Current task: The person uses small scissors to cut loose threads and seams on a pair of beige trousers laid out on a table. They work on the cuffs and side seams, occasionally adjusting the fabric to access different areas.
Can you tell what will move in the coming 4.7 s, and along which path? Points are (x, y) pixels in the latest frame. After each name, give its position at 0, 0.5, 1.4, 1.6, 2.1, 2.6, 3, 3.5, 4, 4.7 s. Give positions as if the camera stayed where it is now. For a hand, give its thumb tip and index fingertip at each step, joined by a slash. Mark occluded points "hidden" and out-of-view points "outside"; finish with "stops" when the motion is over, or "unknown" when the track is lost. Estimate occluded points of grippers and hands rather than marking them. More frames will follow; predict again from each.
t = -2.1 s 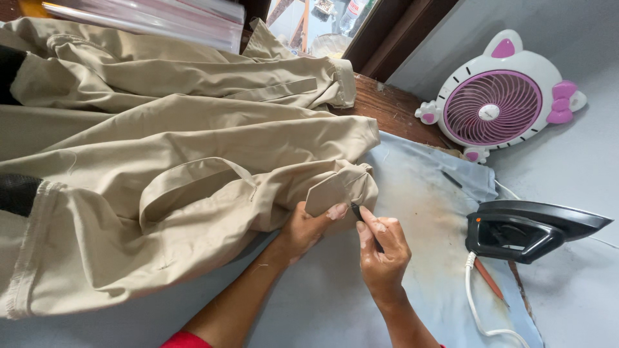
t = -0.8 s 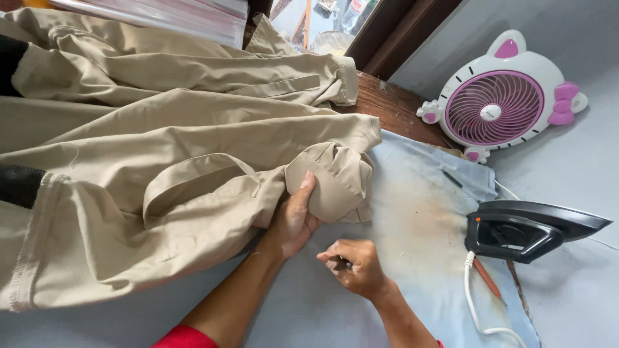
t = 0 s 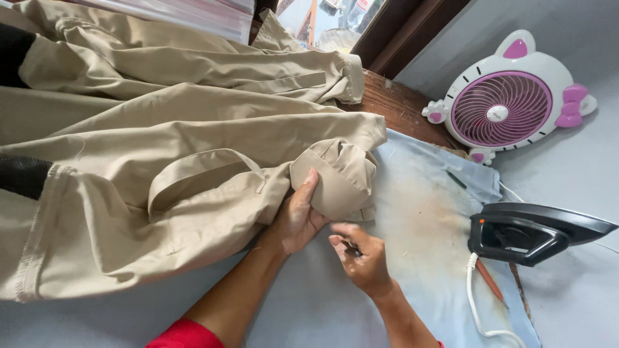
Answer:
beige garment with black lining: (174, 140) (176, 141) (174, 139) (176, 141) (176, 140) (175, 144) (160, 142) (143, 142) (146, 129) (147, 186)
small black thread snips: (352, 248) (387, 248) (383, 249) (369, 237) (370, 224) (373, 226) (379, 230) (433, 221) (388, 199) (407, 192)
left hand: (313, 169)/(336, 165) (351, 209)/(360, 204) (353, 207)/(354, 212) (339, 188)/(345, 202) (346, 195)/(345, 212) (353, 207)/(342, 223) (354, 215)/(362, 214) (361, 215)/(354, 236) (161, 216)/(123, 147) outside
right hand: (336, 241)/(333, 231) (376, 225)/(374, 218) (375, 229)/(369, 233) (355, 242)/(363, 232) (363, 224)/(368, 228) (368, 224)/(371, 231) (363, 224)/(385, 206) (426, 210)/(425, 215) (378, 199)/(373, 194) (381, 183)/(380, 175)

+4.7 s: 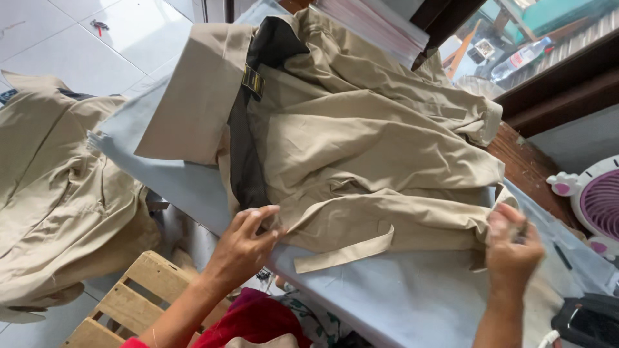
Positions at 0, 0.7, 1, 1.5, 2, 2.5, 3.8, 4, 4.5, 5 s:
beige garment with black lining: (334, 145) (319, 141) (321, 134) (333, 130) (330, 132) (355, 134) (437, 67) (362, 127) (364, 146) (337, 130)
small black thread snips: (520, 232) (435, 257) (485, 276) (578, 312) outside (432, 265) outside (536, 325) (418, 289) (558, 297)
left hand: (273, 232)/(281, 231) (252, 228)/(241, 222) (235, 210)/(233, 242) (261, 210)/(247, 205) (247, 176)/(241, 163) (255, 190)/(238, 165) outside (216, 109)/(217, 103) (270, 134)/(269, 115) (208, 134)/(196, 110)
right hand: (497, 216)/(498, 209) (420, 250)/(409, 248) (478, 214)/(515, 206) (575, 321)/(542, 291) outside (420, 264)/(417, 263) outside (518, 313)/(516, 316) (403, 289)/(409, 285) (536, 276)/(539, 274)

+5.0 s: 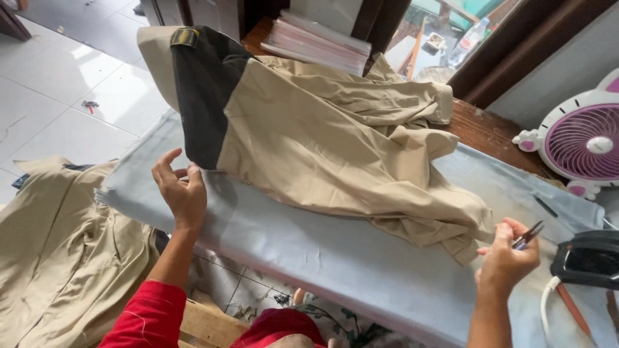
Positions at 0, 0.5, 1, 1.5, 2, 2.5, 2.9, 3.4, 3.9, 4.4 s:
beige garment with black lining: (305, 140) (310, 140) (379, 149) (362, 180) (357, 182) (359, 184) (359, 183) (358, 182) (357, 183) (363, 181)
small black thread snips: (526, 236) (428, 173) (612, 276) (507, 229) (469, 240) stops
left hand: (191, 167)/(177, 150) (204, 127)/(201, 128) (247, 126)/(223, 149) (285, 178)/(298, 166) (276, 194)/(273, 175) (289, 204)/(282, 198) (277, 201)/(275, 203) (247, 196)/(250, 200) (252, 230)/(252, 230) (298, 239)/(291, 237)
right hand: (503, 222)/(506, 220) (421, 177)/(424, 178) (583, 255)/(594, 253) (503, 219)/(499, 209) (466, 239)/(468, 234) stops

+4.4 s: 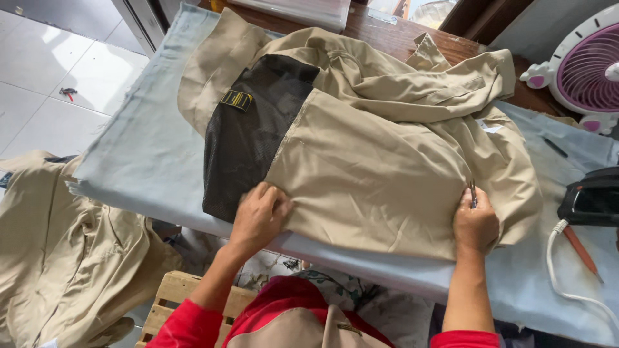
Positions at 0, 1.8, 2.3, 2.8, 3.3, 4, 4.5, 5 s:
beige garment with black lining: (353, 145) (326, 140) (318, 144) (314, 141) (317, 137) (328, 136) (338, 66) (310, 116)
small black thread snips: (473, 195) (586, 240) (496, 203) (417, 136) (516, 176) (561, 234) outside (498, 252)
left hand: (290, 215)/(282, 213) (124, 130)/(136, 114) (258, 221)/(255, 173) (189, 189)/(204, 172) (245, 92)/(261, 90) (242, 96)/(237, 102) outside (158, 110)/(167, 122)
right hand: (470, 192)/(471, 189) (555, 237)/(556, 226) (485, 207)/(488, 212) (428, 146)/(427, 127) (507, 175)/(501, 170) (532, 224)/(544, 233) outside/(615, 146) (470, 250)/(478, 260)

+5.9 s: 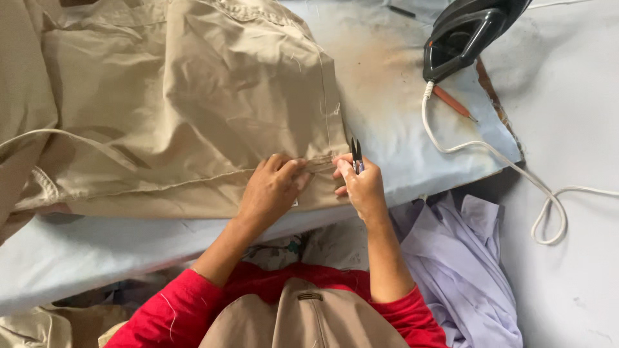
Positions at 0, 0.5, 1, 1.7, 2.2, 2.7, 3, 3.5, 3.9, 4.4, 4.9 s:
beige garment with black lining: (145, 106) (165, 113) (153, 108) (145, 108) stops
small black thread snips: (357, 157) (355, 163) (357, 162) (324, 176) (328, 176) (329, 176) (333, 173) (329, 177) (326, 178) (387, 137) (373, 139)
left hand: (306, 183)/(304, 168) (304, 161)/(299, 163) (310, 155)/(305, 153) (300, 159)/(298, 162) (301, 162)/(300, 163) (301, 161)/(300, 164) (312, 176)/(310, 161) (304, 169)/(303, 167) (306, 169)/(303, 167) (323, 132)/(321, 125) (321, 143)/(318, 139)
right hand: (340, 164)/(336, 163) (338, 165)/(335, 168) (339, 163)/(336, 168) (325, 183)/(319, 166) (328, 183)/(321, 168) (328, 180)/(320, 168) (331, 177)/(324, 165) (328, 182)/(321, 169) (326, 182)/(319, 170) (378, 129)/(366, 127) (359, 136)/(355, 134)

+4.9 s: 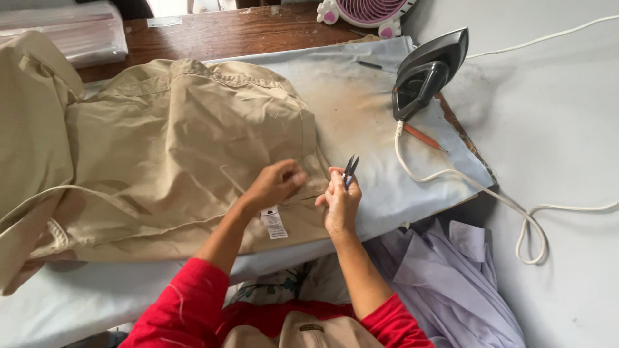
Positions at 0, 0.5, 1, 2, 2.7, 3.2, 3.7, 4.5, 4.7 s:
beige garment with black lining: (145, 159) (150, 162) (145, 168) (139, 173) (142, 173) (136, 180) (156, 176) (157, 176) (161, 177)
small black thread snips: (349, 173) (348, 176) (344, 176) (317, 179) (328, 181) (339, 186) (352, 168) stops
left hand: (303, 180)/(300, 177) (310, 155)/(306, 150) (272, 249)/(282, 260) (283, 214)/(279, 210) (249, 288)/(252, 293) (104, 254)/(102, 241) (143, 266)/(131, 244) (127, 262)/(129, 246) (122, 244)/(121, 244)
right hand: (335, 172)/(333, 171) (334, 174)/(330, 173) (330, 177)/(327, 175) (305, 183)/(301, 184) (317, 184)/(315, 185) (338, 187)/(342, 186) (353, 172)/(356, 172) stops

